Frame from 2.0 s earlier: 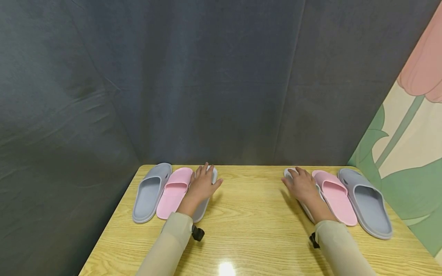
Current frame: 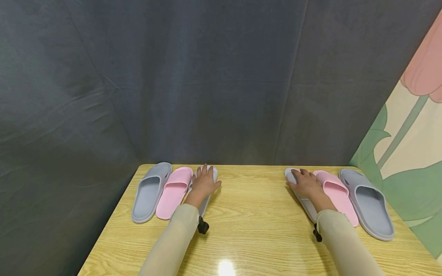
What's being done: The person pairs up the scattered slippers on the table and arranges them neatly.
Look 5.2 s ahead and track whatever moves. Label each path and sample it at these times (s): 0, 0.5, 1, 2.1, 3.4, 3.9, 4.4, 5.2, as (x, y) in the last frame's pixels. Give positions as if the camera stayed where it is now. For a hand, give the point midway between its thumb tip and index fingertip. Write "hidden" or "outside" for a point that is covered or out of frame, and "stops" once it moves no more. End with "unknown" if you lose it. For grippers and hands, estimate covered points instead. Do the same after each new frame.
light gray open-toe slipper: (202, 194) (203, 194) hidden (213, 193) (219, 193) (221, 193) (223, 194) (227, 194)
light gray open-toe slipper: (310, 196) (309, 196) (306, 196) (299, 195) (289, 194) (286, 193) (282, 193) (277, 192)
right hand: (295, 177) (294, 176) (292, 178) (292, 172) (283, 170) (281, 169) (278, 168) (273, 168)

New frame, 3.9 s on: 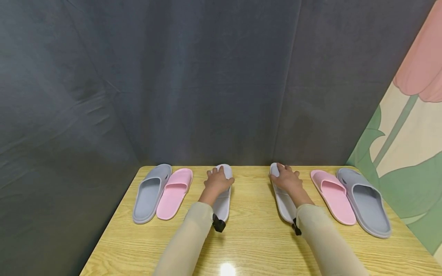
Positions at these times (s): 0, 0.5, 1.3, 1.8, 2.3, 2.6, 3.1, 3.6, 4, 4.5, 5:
light gray open-toe slipper: (220, 193) (223, 194) (227, 194) (228, 194) (230, 194) (231, 194) (233, 193) stops
light gray open-toe slipper: (285, 192) (281, 192) (276, 192) (273, 192) (270, 191) (267, 192) (264, 191) (263, 192) stops
left hand: (232, 172) (233, 172) (237, 172) (239, 172) (240, 172) (241, 172) (244, 172) stops
right hand: (279, 169) (277, 168) (272, 168) (269, 168) (266, 168) (264, 168) (261, 168) (260, 169) stops

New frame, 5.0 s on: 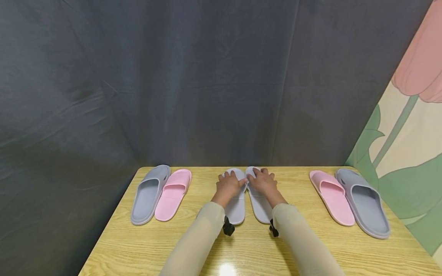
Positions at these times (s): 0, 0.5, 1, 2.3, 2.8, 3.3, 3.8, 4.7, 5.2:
left hand: (244, 176) (244, 175) (240, 172) (232, 174) (228, 174) (224, 174) (221, 174) (214, 174) (210, 175)

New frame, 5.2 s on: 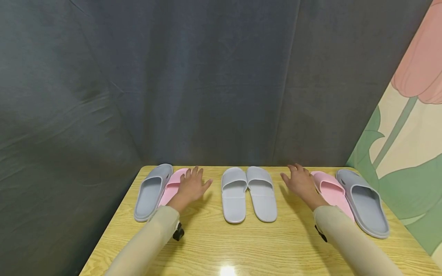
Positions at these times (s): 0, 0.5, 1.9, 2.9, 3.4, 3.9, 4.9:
right hand: (291, 170) (298, 171) (309, 173) (316, 176) (319, 176) stops

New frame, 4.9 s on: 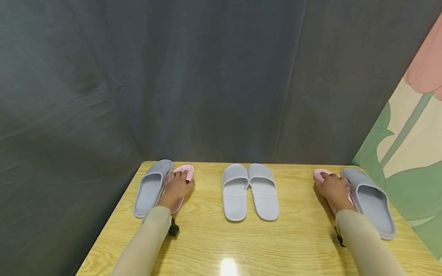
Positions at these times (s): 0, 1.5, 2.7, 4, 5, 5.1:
pink slipper: (336, 197) (329, 196) (321, 193) (314, 193) (305, 194) (304, 194)
right hand: (326, 176) (324, 173) (318, 169) (310, 168) (300, 170) (300, 170)

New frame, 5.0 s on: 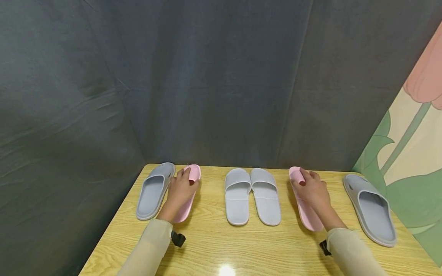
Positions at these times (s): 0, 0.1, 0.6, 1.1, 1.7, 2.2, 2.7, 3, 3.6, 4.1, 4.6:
pink slipper: (307, 199) (306, 199) (299, 198) (293, 199) (287, 199) (281, 199) (274, 198) (271, 198) (266, 197) (263, 198) (258, 197)
right hand: (302, 175) (301, 175) (296, 175) (290, 175) (285, 174) (279, 174) (273, 173) (270, 173) (264, 172) (262, 173) (257, 172)

